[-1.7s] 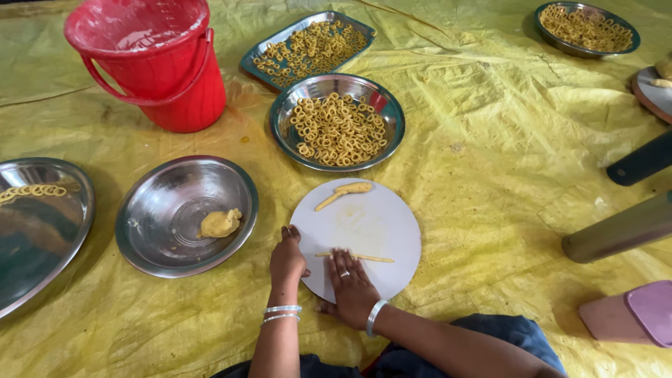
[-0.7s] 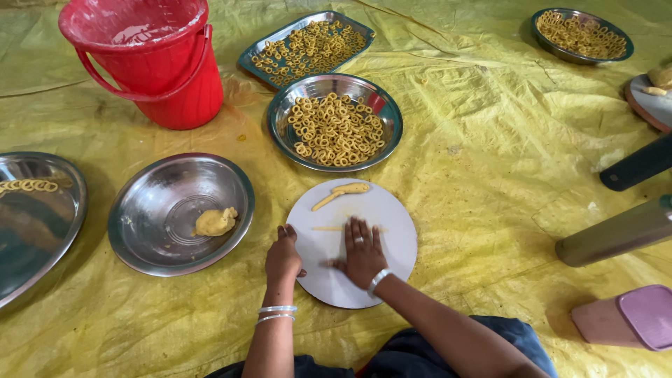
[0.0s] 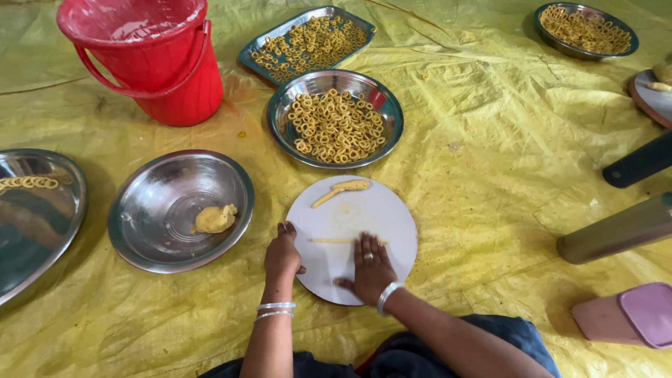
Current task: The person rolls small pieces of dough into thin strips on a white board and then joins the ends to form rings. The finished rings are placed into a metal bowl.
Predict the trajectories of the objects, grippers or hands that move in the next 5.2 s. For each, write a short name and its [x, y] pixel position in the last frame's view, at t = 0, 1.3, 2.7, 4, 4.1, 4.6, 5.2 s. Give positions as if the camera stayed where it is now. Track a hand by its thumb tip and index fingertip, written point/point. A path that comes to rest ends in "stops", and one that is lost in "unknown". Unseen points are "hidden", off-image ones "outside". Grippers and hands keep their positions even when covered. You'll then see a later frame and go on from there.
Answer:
thin dough strip: [349, 240] [353, 223] [347, 225] [337, 235] [337, 233] [337, 228] [346, 246]
left hand: [290, 246]/[283, 223] [288, 258]/[286, 227] [289, 262]/[286, 219] [285, 256]/[281, 221] [291, 259]/[281, 219] [283, 253]/[282, 224] [282, 258]/[283, 225]
right hand: [336, 277]/[359, 236] [346, 248]/[374, 212] [330, 255]/[350, 215] [292, 271]/[307, 229] [290, 266]/[306, 224] [291, 258]/[303, 220] [355, 282]/[378, 242]

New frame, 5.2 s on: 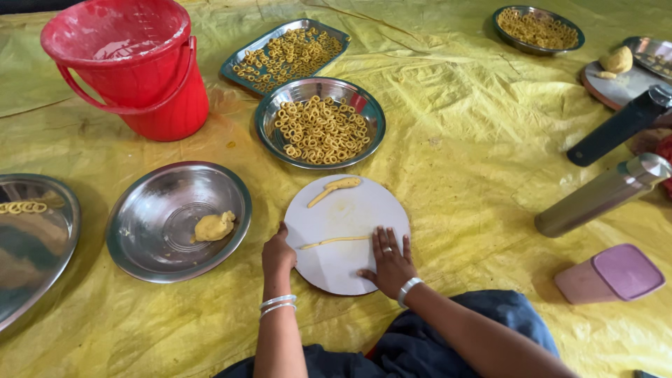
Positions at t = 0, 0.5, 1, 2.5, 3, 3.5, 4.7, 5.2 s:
thin dough strip: [346, 238] [347, 236] [347, 234] [357, 237] [357, 233] [358, 223] [369, 225] [376, 239]
left hand: [285, 254]/[282, 223] [281, 244]/[280, 222] [294, 246]/[286, 228] [378, 263]/[352, 230] [406, 227]/[388, 190] [403, 206]/[386, 174] [429, 215]/[418, 181] [434, 250]/[424, 210]
right hand: [357, 271]/[376, 232] [358, 262]/[376, 228] [362, 254]/[383, 223] [394, 201]/[404, 198] [412, 189]/[418, 187] [458, 167]/[457, 170] [449, 169]/[449, 168] [448, 170]/[449, 169]

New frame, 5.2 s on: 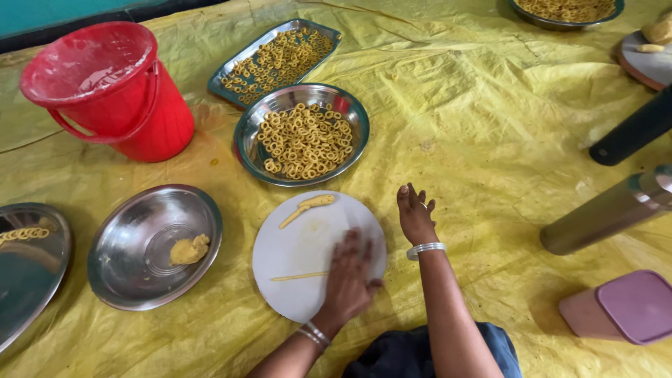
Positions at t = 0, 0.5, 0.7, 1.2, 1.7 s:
thin dough strip: [316, 274] [314, 264] [321, 273] [316, 255] [313, 257]
left hand: [382, 282]/[370, 237] [363, 246]/[342, 210] [373, 267]/[354, 228] [355, 286]/[330, 246] [343, 287]/[322, 249]

